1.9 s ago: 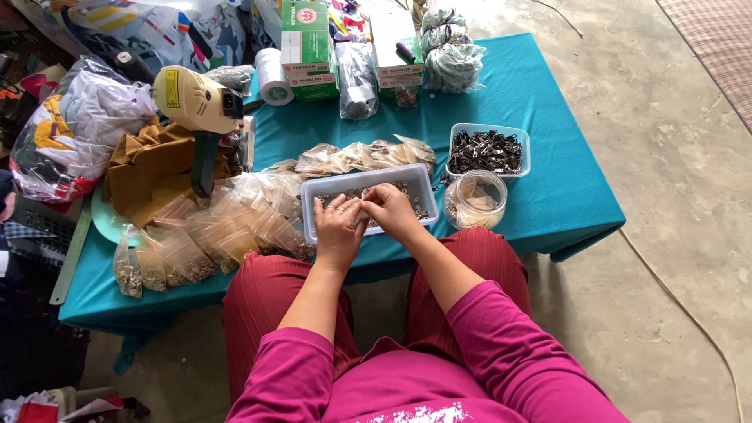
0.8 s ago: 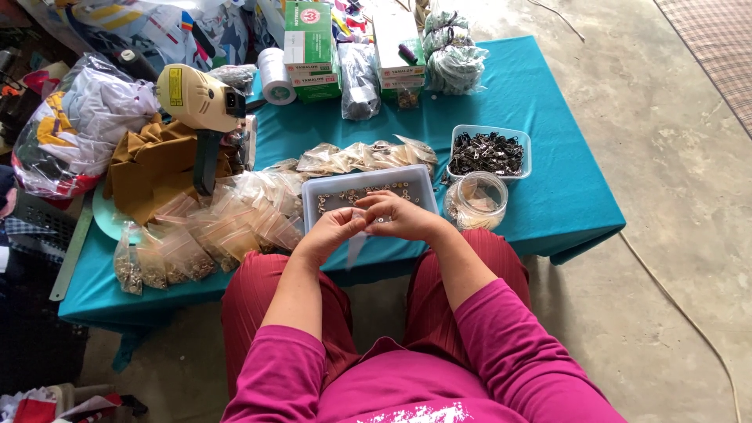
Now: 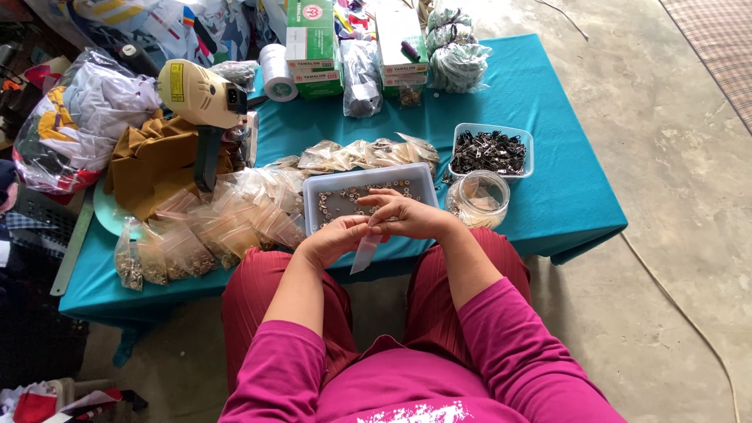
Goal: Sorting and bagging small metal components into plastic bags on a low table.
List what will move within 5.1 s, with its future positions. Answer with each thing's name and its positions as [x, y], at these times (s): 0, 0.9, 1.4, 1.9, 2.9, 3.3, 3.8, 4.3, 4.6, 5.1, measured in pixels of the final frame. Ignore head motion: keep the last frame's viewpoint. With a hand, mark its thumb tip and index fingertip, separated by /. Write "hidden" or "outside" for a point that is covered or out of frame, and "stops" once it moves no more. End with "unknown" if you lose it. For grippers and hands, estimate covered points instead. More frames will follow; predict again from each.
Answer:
small clear plastic zip bag: [365, 250] [324, 199] [308, 189] [317, 194] [342, 218] [337, 199] [341, 198] stops
left hand: [372, 227]/[384, 223] [307, 181]/[319, 170] [286, 180]/[296, 166] [300, 180]/[304, 168] [355, 205]/[358, 198] [342, 191]/[337, 171] [349, 194]/[341, 173] [360, 201]/[348, 177] [356, 201]/[347, 178] [355, 204]/[344, 182]
right hand: [373, 233]/[370, 233] [354, 200]/[348, 195] [327, 217]/[318, 204] [358, 221]/[355, 222] [356, 192]/[346, 176] [367, 201]/[363, 190] [364, 225]/[368, 220] [373, 223]/[380, 211] [378, 219]/[376, 214] [378, 195]/[372, 181]

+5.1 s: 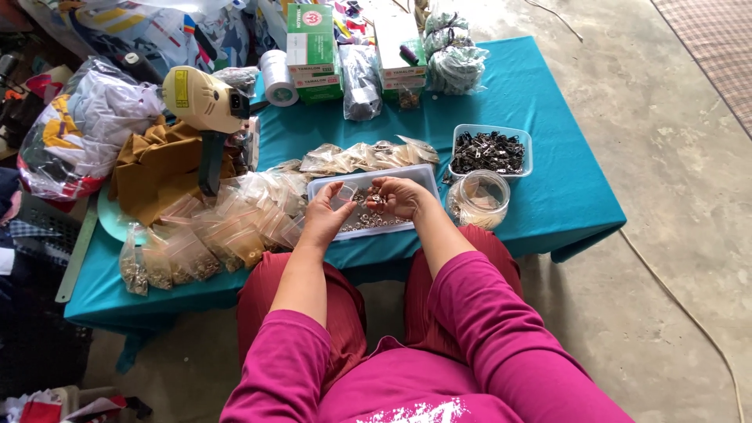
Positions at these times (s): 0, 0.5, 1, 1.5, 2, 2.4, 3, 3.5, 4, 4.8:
left hand: [356, 205]/[344, 184] [360, 213]/[351, 190] [364, 213]/[358, 193] [363, 213]/[357, 195] [363, 213]/[358, 195] [361, 211]/[356, 194] [365, 213]/[358, 193] [365, 213]/[355, 193] [367, 211]/[361, 192] [349, 195]/[335, 177]
right hand: [378, 196]/[372, 182] [375, 190]/[370, 175] [367, 199]/[357, 192] [368, 197]/[357, 196] [369, 195]/[356, 192] [368, 194]/[349, 188] [358, 185]/[345, 173] [381, 160]/[342, 156] [359, 192]/[348, 190] [350, 208]/[351, 209]

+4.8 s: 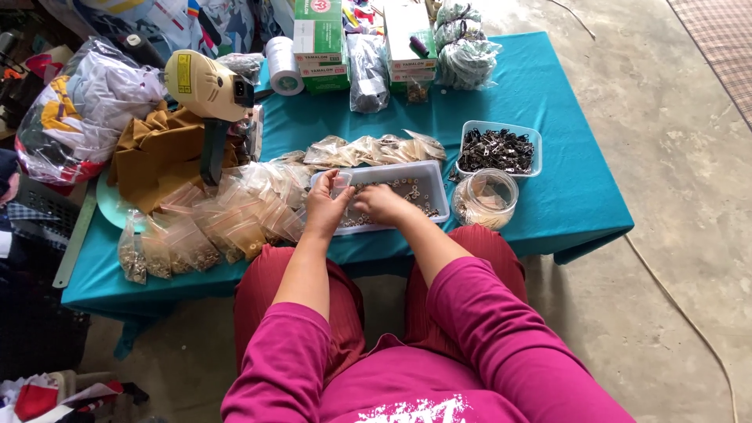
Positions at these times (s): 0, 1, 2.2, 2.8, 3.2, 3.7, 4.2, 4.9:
small clear plastic zip bag: [341, 184] [342, 185] [350, 191] [359, 195] [362, 198] [362, 199] [361, 198] [339, 183]
left hand: [353, 189]/[340, 170] [354, 190]/[340, 171] [361, 199]/[350, 179] [367, 205]/[359, 184] [370, 207]/[364, 186] [369, 208]/[363, 187] [370, 207]/[364, 187] [348, 189]/[335, 172]
right hand: [353, 203]/[354, 204] [375, 219]/[386, 203] [379, 191]/[375, 178] [382, 184]/[374, 172] [373, 189]/[364, 186] [374, 190]/[362, 187] [368, 181]/[352, 177] [360, 218]/[371, 202]

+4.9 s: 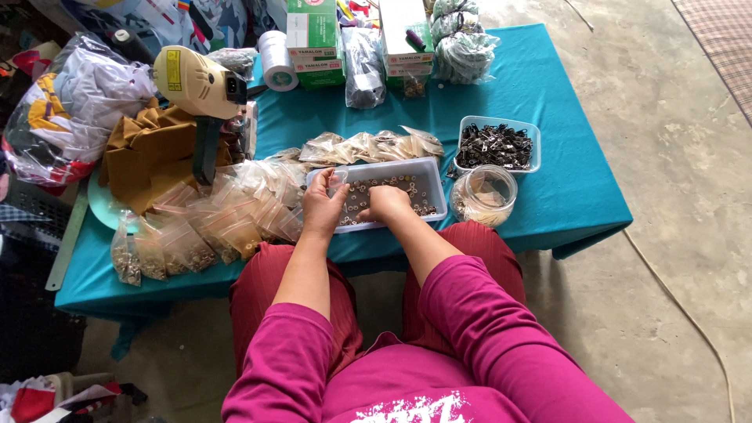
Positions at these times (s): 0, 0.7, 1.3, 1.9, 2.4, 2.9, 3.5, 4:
small clear plastic zip bag: [337, 181] [339, 184] [353, 193] stops
left hand: [347, 187]/[333, 169] [347, 188]/[335, 171] [360, 203]/[351, 184] [363, 205]/[358, 185] stops
right hand: [359, 216]/[370, 199] [377, 216]/[375, 211] [374, 188]/[372, 180] [370, 184]/[360, 178] [367, 185]/[357, 180] [365, 184]/[356, 182] [366, 181]/[353, 181] [352, 171]/[345, 156]

